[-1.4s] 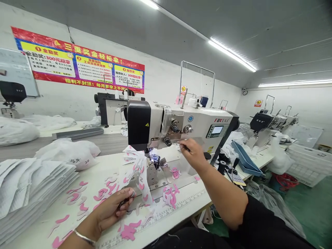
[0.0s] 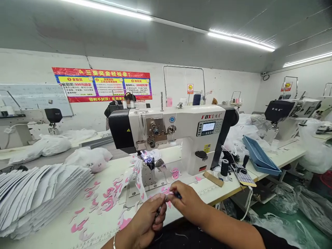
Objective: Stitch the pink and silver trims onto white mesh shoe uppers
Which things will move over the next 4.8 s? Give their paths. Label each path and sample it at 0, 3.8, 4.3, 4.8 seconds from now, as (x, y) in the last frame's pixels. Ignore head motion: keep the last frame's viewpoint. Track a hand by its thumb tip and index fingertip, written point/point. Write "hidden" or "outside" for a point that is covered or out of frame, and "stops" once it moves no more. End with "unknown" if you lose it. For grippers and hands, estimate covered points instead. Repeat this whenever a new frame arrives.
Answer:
teal-handled thread snips: (177, 195) (182, 129) (182, 132) (192, 127)
left hand: (166, 195)/(165, 203) (148, 207)/(146, 228) unknown
right hand: (167, 201)/(166, 195) (177, 131)/(176, 129) (178, 133)/(174, 127) (184, 128)/(183, 130)

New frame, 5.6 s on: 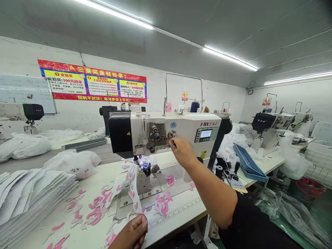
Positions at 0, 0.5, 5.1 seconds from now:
right hand: (173, 141)/(172, 142) (176, 138)/(175, 138) (173, 136)/(178, 136)

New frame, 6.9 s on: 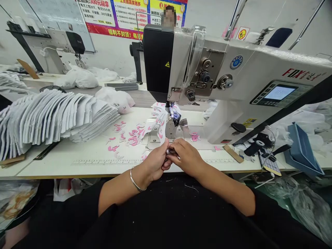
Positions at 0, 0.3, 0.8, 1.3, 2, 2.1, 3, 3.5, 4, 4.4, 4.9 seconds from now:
teal-handled thread snips: (173, 152) (176, 150) (188, 140) (174, 152) (181, 145) (178, 146) (174, 147) (178, 147) (177, 142) (181, 144) hidden
small metal bobbin with white thread: hidden hidden hidden (170, 150) (171, 147) (169, 149) (167, 146) (165, 145) (165, 144) (164, 142) (161, 126)
left hand: (168, 138)/(172, 152) (171, 142)/(172, 151) (166, 145)/(169, 148) (170, 149)/(171, 145) (170, 150)/(172, 143) (171, 149)/(174, 143) (172, 146)/(171, 143) (167, 143)/(165, 139) (168, 143)/(166, 141) (165, 140)/(163, 138) (163, 125)/(160, 123)
right hand: (169, 156)/(169, 150) (171, 153)/(170, 149) (185, 133)/(184, 134) (171, 153)/(169, 152) (172, 144)/(175, 148) (170, 147)/(174, 151) (169, 151)/(172, 145) (172, 146)/(171, 147) (171, 143)/(171, 143) (172, 146)/(175, 148) (183, 136)/(184, 139)

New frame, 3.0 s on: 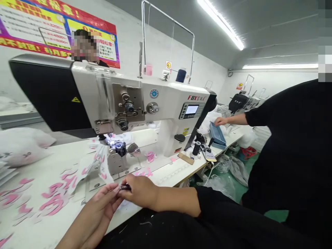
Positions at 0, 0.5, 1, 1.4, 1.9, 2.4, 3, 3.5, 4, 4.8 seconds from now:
teal-handled thread snips: (125, 187) (122, 189) (122, 182) (125, 182) hidden hidden hidden (122, 143) (119, 141) (121, 144)
small metal bobbin with white thread: (109, 195) (106, 194) (105, 194) (100, 193) (88, 177) (90, 176) (107, 169) hidden hidden hidden
left hand: (119, 189)/(118, 185) (108, 192)/(106, 186) (108, 191)/(106, 188) (101, 190)/(99, 188) (92, 174)/(86, 172) (93, 172)/(87, 171) (111, 164)/(106, 168) (119, 157)/(120, 159) (113, 152)/(113, 155) (113, 151)/(112, 154)
right hand: (117, 196)/(121, 185) (118, 190)/(117, 192) (117, 185)/(117, 186) (117, 191)/(123, 190) (130, 170)/(134, 172) (108, 191)/(111, 189) (112, 178)/(112, 171) (119, 144)/(122, 147) (116, 144)/(118, 145) (118, 147)/(116, 146)

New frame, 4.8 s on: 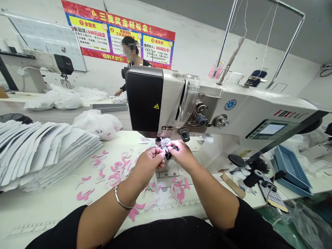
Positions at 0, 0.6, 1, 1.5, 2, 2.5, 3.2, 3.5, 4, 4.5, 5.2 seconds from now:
teal-handled thread snips: (175, 147) (184, 160) (189, 167) (196, 170) (201, 173) (205, 175) (212, 173) stops
white mesh shoe upper with pink trims: (153, 178) (153, 178) (153, 178) (153, 178) (153, 178) (149, 171) (147, 157) (154, 155) (156, 156) (160, 155) (162, 149)
hinged metal bobbin cover: hidden hidden (177, 153) (167, 147) (167, 147) (167, 147) (167, 147) hidden hidden hidden hidden
left hand: (167, 152)/(165, 155) (156, 161)/(154, 166) (163, 175)/(162, 178) (160, 176)/(161, 179) (159, 175)/(156, 184) (156, 158)/(153, 162) (154, 150)/(151, 152) (161, 149)/(162, 146) (162, 150)/(164, 143) (162, 149)/(162, 142) (157, 156)/(163, 152)
right hand: (169, 148)/(167, 146) (176, 149)/(173, 148) (188, 153)/(184, 156) (174, 161)/(172, 166) (174, 163)/(176, 167) (207, 179)/(206, 175) (179, 161)/(174, 155) (171, 158)/(167, 152) (166, 155)/(166, 158) (169, 159)/(164, 153) (169, 154)/(165, 148)

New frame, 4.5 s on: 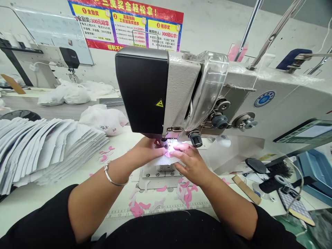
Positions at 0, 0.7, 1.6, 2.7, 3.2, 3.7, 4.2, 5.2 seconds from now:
white mesh shoe upper with pink trims: (165, 158) (168, 151) (170, 151) (169, 151) (169, 151) (170, 151) (169, 150) (174, 151)
left hand: (167, 150)/(168, 142) (162, 158)/(169, 153) (164, 157)/(170, 154) (163, 157)/(170, 155) (163, 158)/(170, 156) (163, 157)/(169, 154) (163, 156)/(168, 154) (169, 157)/(172, 152)
right hand: (176, 161)/(170, 154) (176, 155)/(171, 149) (177, 153)/(175, 145) (178, 155)/(171, 151) (177, 155)/(171, 151) (177, 154)/(170, 149) (176, 153)/(170, 151) (182, 156)/(178, 149)

